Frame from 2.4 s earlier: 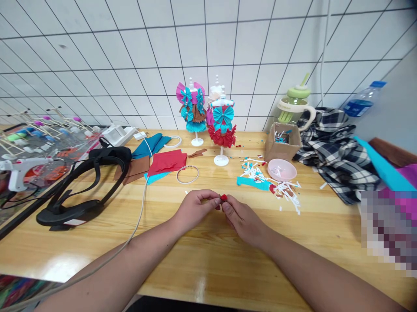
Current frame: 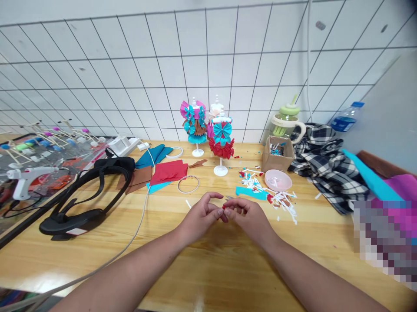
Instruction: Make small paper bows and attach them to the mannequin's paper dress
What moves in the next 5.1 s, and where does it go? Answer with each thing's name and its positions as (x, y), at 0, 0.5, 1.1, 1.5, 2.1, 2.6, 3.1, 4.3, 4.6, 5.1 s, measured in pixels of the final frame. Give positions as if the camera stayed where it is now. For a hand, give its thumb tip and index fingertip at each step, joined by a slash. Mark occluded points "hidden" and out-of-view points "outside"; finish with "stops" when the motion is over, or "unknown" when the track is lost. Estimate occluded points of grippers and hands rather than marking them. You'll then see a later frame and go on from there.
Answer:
left hand: (225, 209)/(223, 199) (228, 214)/(227, 213) (226, 214)/(225, 212) (224, 212)/(225, 206) (225, 209)/(223, 208) (224, 209)/(223, 209) (223, 208)/(217, 198) (224, 211)/(225, 211) (223, 211)/(224, 211) (220, 206)/(222, 206)

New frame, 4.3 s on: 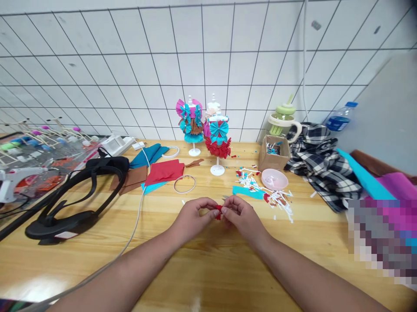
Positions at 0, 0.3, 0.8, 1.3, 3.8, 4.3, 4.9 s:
left hand: (220, 212)/(221, 212) (220, 212)/(221, 212) (217, 207)/(219, 207) (218, 207)/(218, 208) (212, 200)/(212, 198) (216, 209)/(213, 200) (218, 210)/(214, 199)

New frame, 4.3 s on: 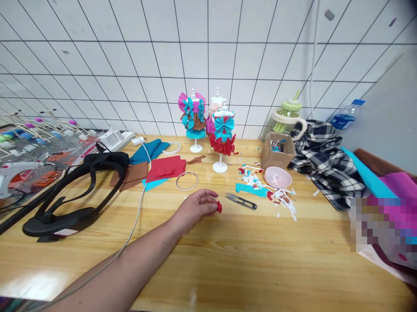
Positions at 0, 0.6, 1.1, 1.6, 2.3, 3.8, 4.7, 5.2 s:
small red paper bow: (219, 207) (221, 208) (224, 203) (224, 204) (222, 207) (225, 214) (221, 210) (228, 209)
left hand: (220, 206)/(217, 197) (223, 207)/(218, 196) (226, 210)/(221, 202) (226, 209)/(222, 211) (226, 213)/(222, 214) (227, 212)/(226, 216) (222, 209)/(223, 211) (225, 211)/(227, 209)

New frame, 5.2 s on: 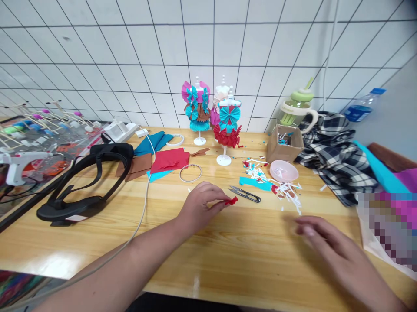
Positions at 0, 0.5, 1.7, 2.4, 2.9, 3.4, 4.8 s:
thin roll of tape: (191, 172) (191, 172) (191, 172) (207, 172) (225, 185) (219, 188) (217, 190)
left hand: (228, 203)/(231, 201) (223, 196)/(228, 191) (226, 198)/(227, 194) (207, 182)/(207, 183) (225, 199)/(226, 198) (228, 206)/(233, 206) (225, 204)/(225, 209)
right hand: (292, 229)/(285, 221) (232, 200)/(232, 201) (230, 198)/(231, 200) (233, 205)/(228, 202) (231, 201)/(231, 189) (232, 201)/(231, 193) (235, 201)/(232, 191)

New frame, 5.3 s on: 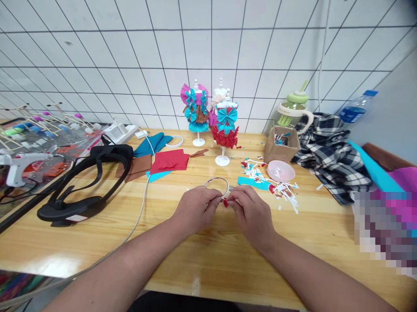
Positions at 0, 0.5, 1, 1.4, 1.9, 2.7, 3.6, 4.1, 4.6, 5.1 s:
thin roll of tape: (216, 189) (203, 184) (191, 179) stops
left hand: (216, 196)/(218, 200) (208, 184)/(209, 184) (229, 209)/(231, 211) (227, 202)/(233, 203) (228, 204)/(231, 206) (225, 204)/(225, 209) (223, 203)/(229, 207) (221, 206)/(226, 210) (222, 203)/(226, 206) (220, 202)/(227, 205)

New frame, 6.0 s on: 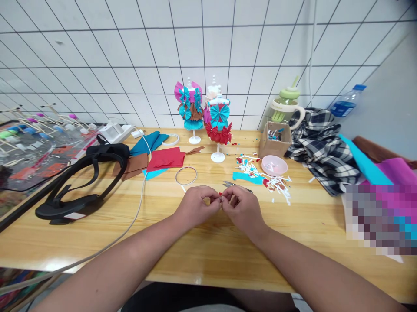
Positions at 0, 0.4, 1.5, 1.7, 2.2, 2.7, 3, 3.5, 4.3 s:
white tape backing strip: hidden hidden (227, 193) (246, 180) hidden hidden hidden hidden hidden
left hand: (217, 201)/(221, 204) (216, 199)/(218, 204) (216, 200)/(221, 203) (215, 200)/(220, 203) (217, 197)/(222, 201) (218, 196)/(222, 199) (218, 198)/(223, 201) (217, 195)/(222, 194) (221, 200)/(222, 202)
right hand: (224, 200)/(223, 200) (223, 198)/(221, 198) (231, 190)/(234, 192) (242, 181)/(246, 183) (255, 173)/(251, 169) (231, 192)/(226, 187) (225, 196)/(222, 192) (229, 191)/(225, 190) (228, 200)/(229, 170)

